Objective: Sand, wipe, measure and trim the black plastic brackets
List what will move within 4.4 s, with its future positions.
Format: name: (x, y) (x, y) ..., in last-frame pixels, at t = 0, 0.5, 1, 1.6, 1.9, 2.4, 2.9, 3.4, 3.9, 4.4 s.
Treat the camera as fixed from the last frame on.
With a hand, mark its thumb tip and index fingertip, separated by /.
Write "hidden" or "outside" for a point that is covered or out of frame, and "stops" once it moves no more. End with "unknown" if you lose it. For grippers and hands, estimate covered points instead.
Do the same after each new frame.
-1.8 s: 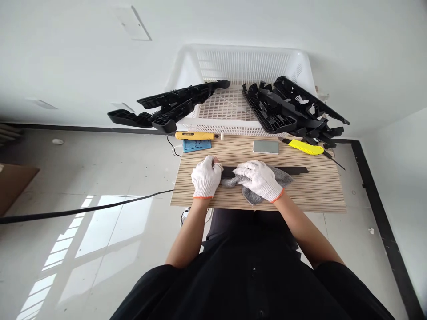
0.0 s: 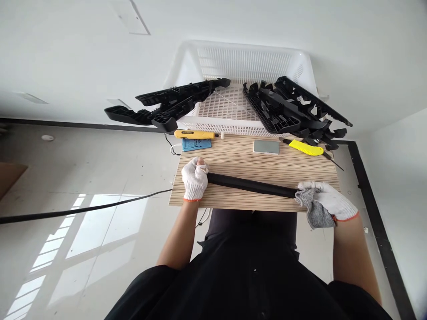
long black plastic bracket: (248, 185) (250, 179) (256, 179) (260, 178) (259, 178) (258, 174) (262, 175) (252, 176) (231, 183) (230, 186)
gray wiping cloth: (315, 207) (276, 190) (266, 185) (241, 182) (259, 181) (293, 182) (244, 181) (266, 171) (289, 160) (279, 167)
left hand: (200, 157)/(202, 171) (207, 153)/(209, 168) (209, 153)/(212, 167) (212, 154)/(215, 168) (212, 154)/(215, 167) (214, 153)/(217, 166) (213, 154)/(215, 168) (205, 157)/(209, 170) (177, 176)/(185, 184) (178, 177)/(187, 184)
right hand: (299, 192)/(295, 188) (265, 177)/(260, 173) (253, 177)/(251, 168) (230, 174)/(230, 165) (250, 173)/(248, 165) (291, 170)/(291, 169) (237, 176)/(234, 163) unknown

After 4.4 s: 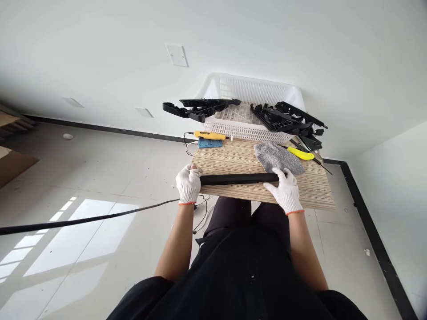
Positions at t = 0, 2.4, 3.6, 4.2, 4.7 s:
long black plastic bracket: (235, 179) (238, 156) stops
black caliper: (310, 154) hidden (244, 155) (244, 150) (242, 148)
left hand: (194, 165)/(199, 173) (249, 183)/(242, 178) (244, 184)/(242, 175) (245, 183)/(243, 172) (245, 186)/(243, 171)

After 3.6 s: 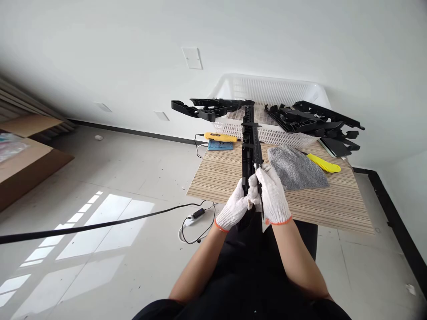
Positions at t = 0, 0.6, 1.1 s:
right hand: (252, 166)/(257, 171) (251, 146)/(254, 156) (251, 146)/(253, 157)

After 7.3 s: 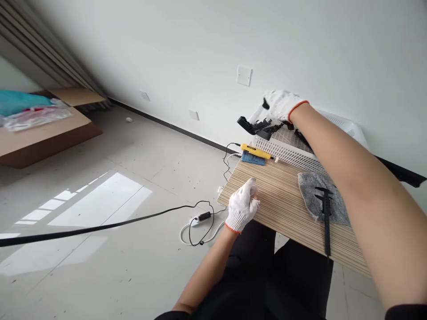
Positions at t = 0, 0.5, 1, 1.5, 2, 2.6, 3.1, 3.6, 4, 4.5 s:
black caliper: (326, 213) (326, 213) (326, 213) (325, 214) (338, 201) (334, 189) (318, 179) (320, 179) (319, 187) (315, 191)
long black plastic bracket: hidden hidden (289, 206) (281, 214) (281, 216) (281, 220) stops
left hand: (256, 194)/(255, 181) (254, 190)/(250, 178) (290, 233)/(291, 207) (296, 208)/(286, 201) unknown

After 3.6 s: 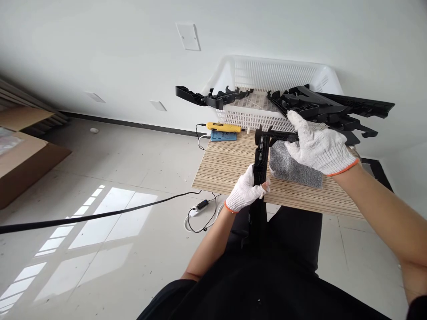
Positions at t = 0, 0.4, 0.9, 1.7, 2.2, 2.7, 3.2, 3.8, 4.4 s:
black caliper: (288, 137) (287, 146) (286, 151) (287, 173) (284, 177) (278, 156) stops
long black plastic bracket: (258, 190) (258, 190) (258, 190) (259, 188) (260, 190) (255, 176) stops
left hand: (272, 181)/(265, 169) (271, 182)/(265, 171) (271, 184)/(266, 174) (270, 192)/(264, 179) (271, 211)/(264, 201) (269, 189)/(259, 184) stops
right hand: (287, 141)/(295, 112) (287, 147)/(291, 119) (289, 152)/(289, 130) (290, 170)/(290, 153) (287, 177)/(281, 160) (279, 160)/(278, 140) (281, 159)/(281, 138) (277, 163)/(279, 139) (282, 161)/(281, 140)

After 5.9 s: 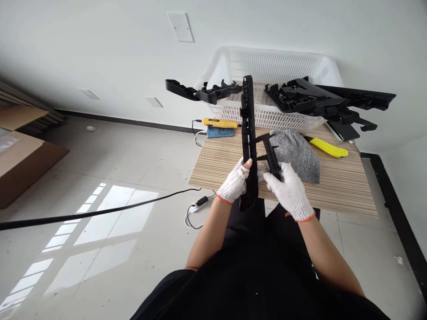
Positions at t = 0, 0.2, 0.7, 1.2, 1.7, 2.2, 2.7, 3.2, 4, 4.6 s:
black caliper: (273, 164) (281, 164) (280, 156) (280, 151) (275, 150) (277, 142) (256, 123) (273, 138) (281, 160) (281, 159)
long black plastic bracket: (249, 142) (253, 144) (254, 145) (255, 146) (255, 146) (255, 146) (254, 129) (251, 123) (265, 127) (265, 127)
left hand: (254, 158)/(255, 160) (265, 168)/(254, 165) (266, 170)/(256, 168) (267, 171)/(256, 169) (266, 171)/(258, 167) (268, 172)/(259, 167) (264, 171)/(261, 164) (259, 171)/(260, 167) (262, 174)/(264, 175) (262, 174)/(264, 164)
right hand: (263, 172)/(269, 168) (279, 166)/(275, 159) (276, 159)/(277, 150) (278, 155)/(281, 132) (281, 154)/(272, 136) (272, 152)/(278, 150) (253, 134)/(259, 144) (269, 146)/(276, 144) (284, 162)/(289, 148) (287, 162)/(285, 146)

